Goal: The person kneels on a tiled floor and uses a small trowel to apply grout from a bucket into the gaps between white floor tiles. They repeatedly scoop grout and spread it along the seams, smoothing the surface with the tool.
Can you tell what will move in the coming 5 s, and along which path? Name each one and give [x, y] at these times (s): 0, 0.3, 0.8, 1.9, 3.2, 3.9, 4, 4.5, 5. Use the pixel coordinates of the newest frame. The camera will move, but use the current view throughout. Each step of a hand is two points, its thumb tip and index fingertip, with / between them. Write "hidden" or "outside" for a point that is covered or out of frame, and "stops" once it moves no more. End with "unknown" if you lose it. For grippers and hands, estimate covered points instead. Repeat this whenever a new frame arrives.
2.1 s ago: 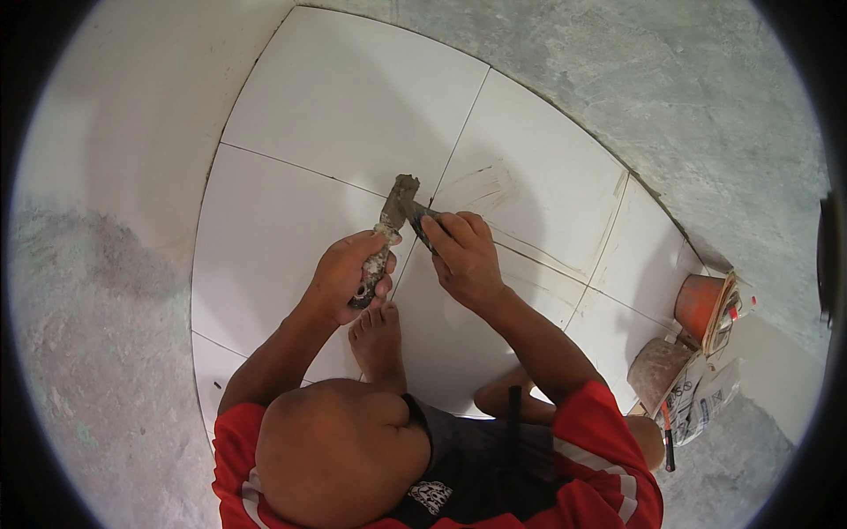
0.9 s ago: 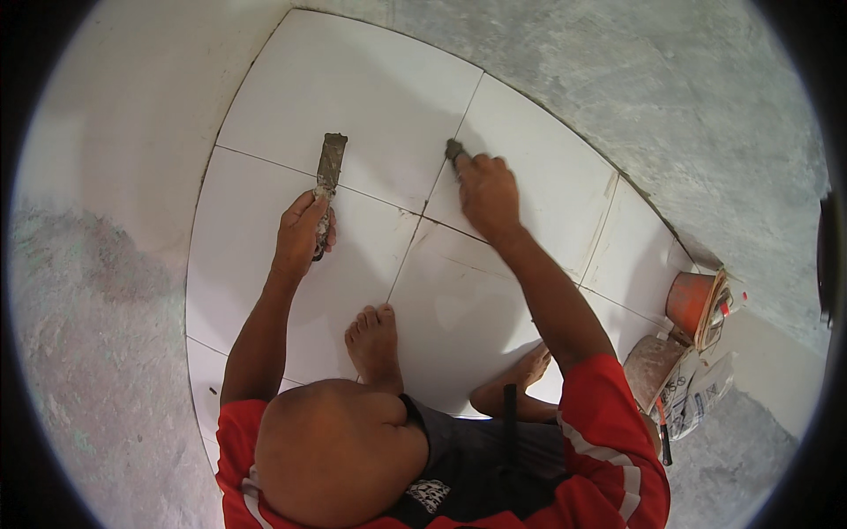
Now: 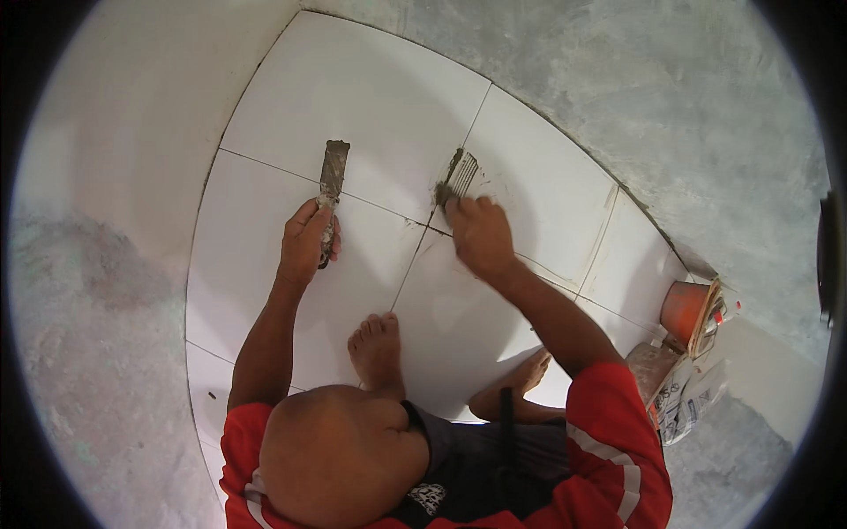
narrow metal putty knife: [328, 202] [327, 199] [327, 199] [326, 200] [325, 202] [325, 202] [327, 202] [361, 228] [380, 227]
black rubber grout spreader: [447, 200] [471, 149] [480, 149] [480, 145] [493, 88] [456, 157] [451, 192] [412, 206] [422, 205]
left hand: [326, 206]/[336, 210] [326, 203]/[337, 207] [326, 203]/[336, 211] [326, 204]/[336, 210] [324, 207]/[335, 214] [325, 208]/[335, 214] [327, 207]/[337, 213] [355, 226]/[375, 229] [373, 231]/[383, 241]
right hand: [462, 221]/[452, 203] [479, 170]/[473, 154] [484, 170]/[481, 152] [493, 156]/[486, 145] [490, 108]/[492, 99] [474, 168]/[463, 157] [469, 207]/[453, 185] [428, 229]/[409, 205] [439, 220]/[428, 196]

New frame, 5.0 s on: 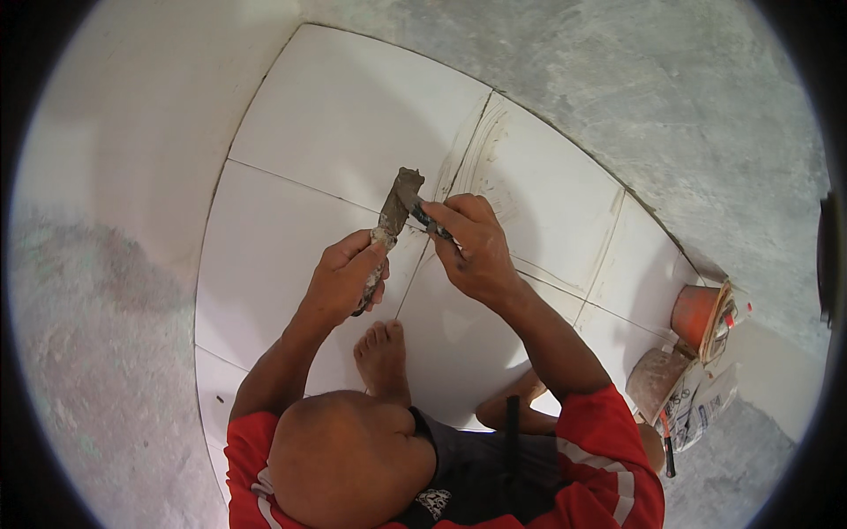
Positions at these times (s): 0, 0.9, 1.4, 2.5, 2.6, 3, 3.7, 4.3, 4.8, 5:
narrow metal putty knife: [385, 238] [323, 207] [324, 208] [323, 207] [323, 207] [329, 208] [393, 246] [399, 248] stops
black rubber grout spreader: [426, 217] [478, 99] [501, 99] [432, 237] [425, 265] [507, 137] [431, 195] [431, 201] [433, 218] [441, 225]
left hand: [378, 243]/[388, 252] [323, 210]/[333, 221] [323, 212]/[334, 217] [322, 210]/[332, 218] [322, 209]/[332, 218] [329, 210]/[336, 219] [390, 241]/[407, 248] stops
right hand: [443, 231]/[431, 208] [480, 109]/[485, 102] [508, 115]/[500, 99] [455, 252]/[441, 238] [445, 280]/[433, 264] [509, 156]/[509, 141] [434, 220]/[438, 190] [434, 226]/[439, 193] [441, 244]/[428, 213] [449, 250]/[436, 223]

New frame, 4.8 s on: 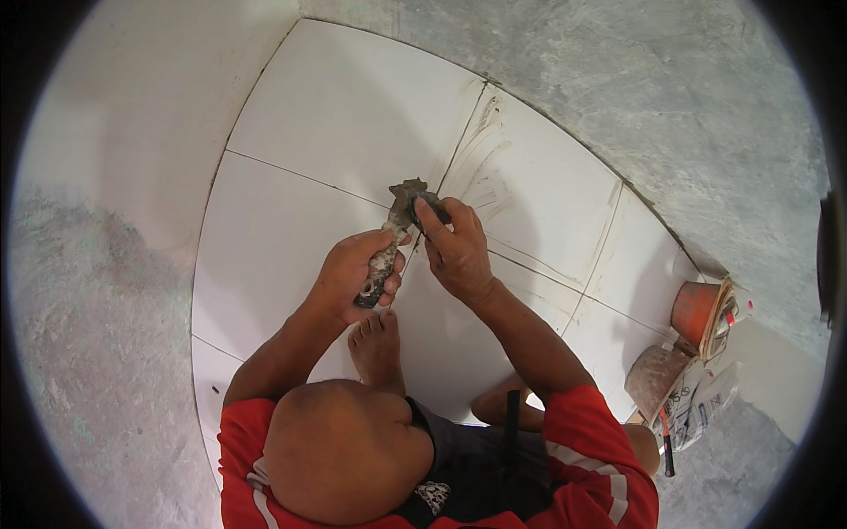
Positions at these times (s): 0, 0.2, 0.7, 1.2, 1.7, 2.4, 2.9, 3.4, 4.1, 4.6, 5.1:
narrow metal putty knife: [390, 239] [389, 240] [391, 211] [399, 215] [323, 186] [310, 187] [306, 186] [305, 186] [310, 185] [392, 218] [387, 234]
black rubber grout spreader: [426, 208] [434, 215] [450, 220] [442, 221] [569, 199] [573, 157] [575, 156] [580, 157] [554, 137] [427, 176] [444, 207]
left hand: [385, 230]/[406, 241] [382, 232]/[403, 242] [388, 232]/[394, 217] [392, 241]/[392, 204] [330, 207]/[327, 187] [316, 196]/[323, 193] [312, 196]/[318, 198] [310, 195]/[317, 198] [316, 194]/[321, 200] [389, 223]/[400, 210] [381, 225]/[400, 221]
right hand: [435, 234]/[421, 202] [443, 241]/[428, 213] [460, 233]/[454, 219] [461, 232]/[449, 216] [573, 207]/[571, 198] [575, 167]/[579, 165] [573, 162]/[580, 161] [577, 158]/[582, 159] [549, 140]/[553, 139] [440, 200]/[432, 163] [466, 236]/[450, 210]

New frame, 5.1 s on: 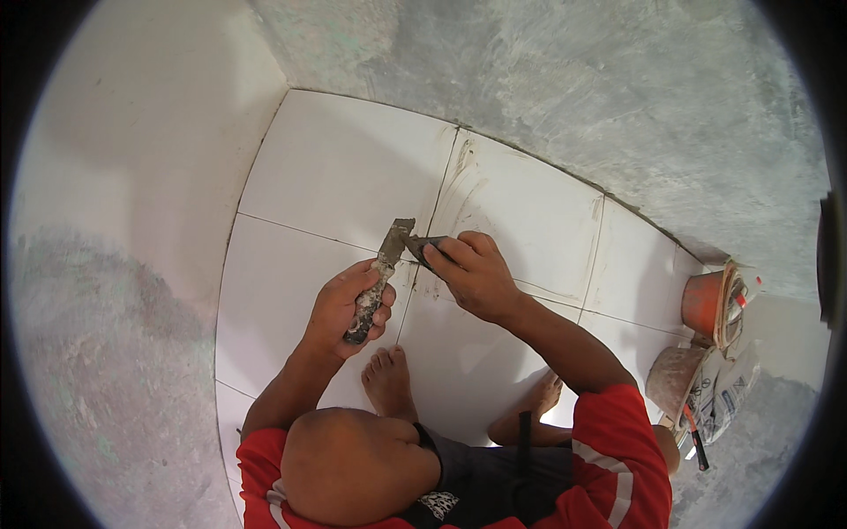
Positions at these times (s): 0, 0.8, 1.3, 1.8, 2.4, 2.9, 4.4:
narrow metal putty knife: [379, 276] [387, 256] [333, 247] [329, 249] stops
black rubber grout spreader: [426, 249] [457, 265] [597, 216] [587, 199] [532, 164] [592, 192] [553, 179]
left hand: [372, 269]/[389, 265] [382, 261]/[392, 248] [334, 249]/[337, 237] [328, 253]/[332, 243] stops
right hand: [450, 271]/[430, 251] [473, 275]/[457, 258] [595, 217]/[594, 215] [581, 199]/[583, 202] [527, 166]/[533, 167] [576, 188]/[580, 192] [547, 184]/[554, 181]

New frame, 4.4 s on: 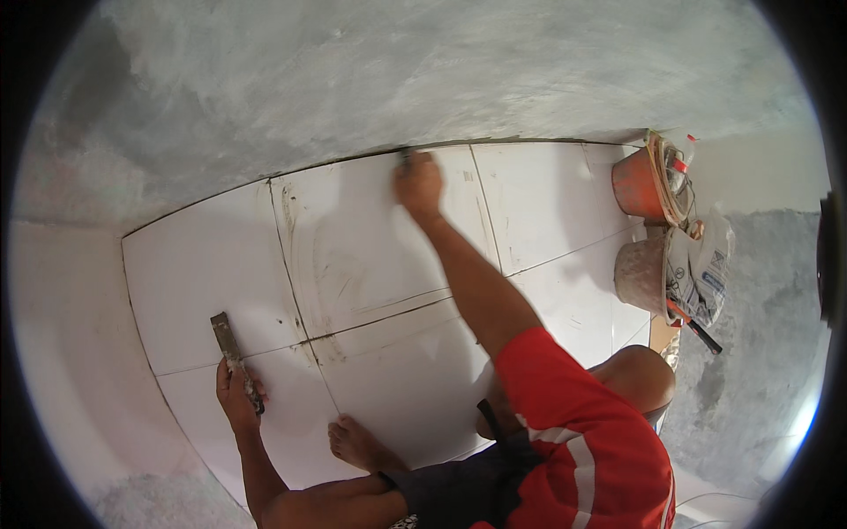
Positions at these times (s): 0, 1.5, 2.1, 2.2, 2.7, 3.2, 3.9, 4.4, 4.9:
narrow metal putty knife: [234, 361] [273, 381] [261, 383] [269, 380] [237, 357] [226, 365] stops
black rubber grout spreader: [406, 159] [291, 339] [320, 343] [304, 328] [322, 325] [425, 169] [446, 149] [372, 193] [421, 172]
left hand: [236, 366]/[234, 352] [263, 379]/[276, 365] [257, 387]/[266, 366] [264, 385]/[272, 364] [236, 366]/[234, 345] [228, 370]/[223, 352] stops
right hand: [403, 168]/[408, 161] [323, 348]/[293, 344] [325, 350]/[310, 335] [323, 338]/[304, 329] [339, 332]/[325, 317] [420, 173]/[423, 170] [429, 148]/[436, 151] [368, 203]/[372, 188] [417, 180]/[423, 173]

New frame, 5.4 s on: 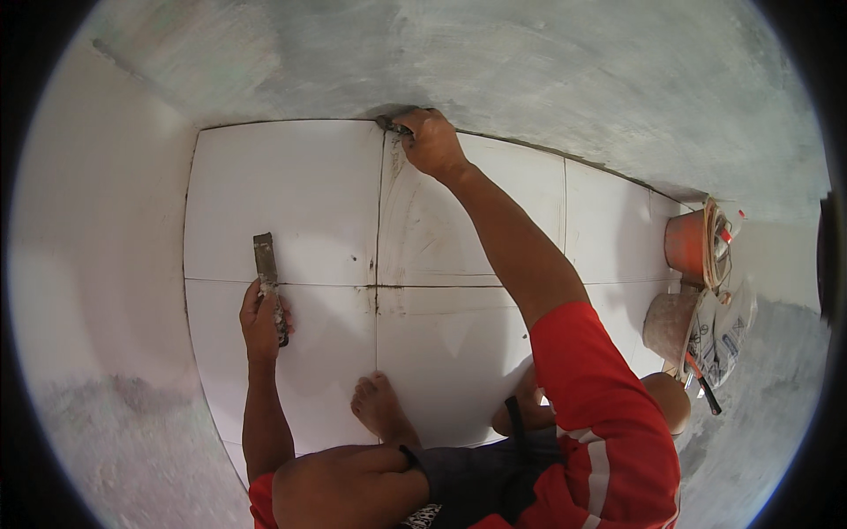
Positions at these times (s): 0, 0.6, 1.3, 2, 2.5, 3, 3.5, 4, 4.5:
narrow metal putty knife: [269, 288] [270, 292] [267, 295] [265, 302] [267, 309] [328, 346] [322, 360] [340, 366] [271, 377]
black rubber grout spreader: [394, 127] [379, 187] [428, 200] [534, 296] [325, 327] [346, 308] [373, 331] [384, 341] [350, 380]
left hand: [271, 293]/[268, 276] [271, 298]/[269, 280] [268, 300]/[265, 283] [267, 308]/[264, 290] [269, 312]/[267, 295] [324, 349]/[333, 331] [312, 359]/[329, 343] [335, 373]/[345, 346] [268, 385]/[278, 355]
right hand: [409, 136]/[397, 121] [397, 196]/[381, 184] [431, 226]/[422, 210] [528, 304]/[536, 292] [337, 336]/[333, 319] [358, 318]/[347, 298] [402, 338]/[378, 331] [409, 344]/[380, 336] [376, 397]/[348, 365]

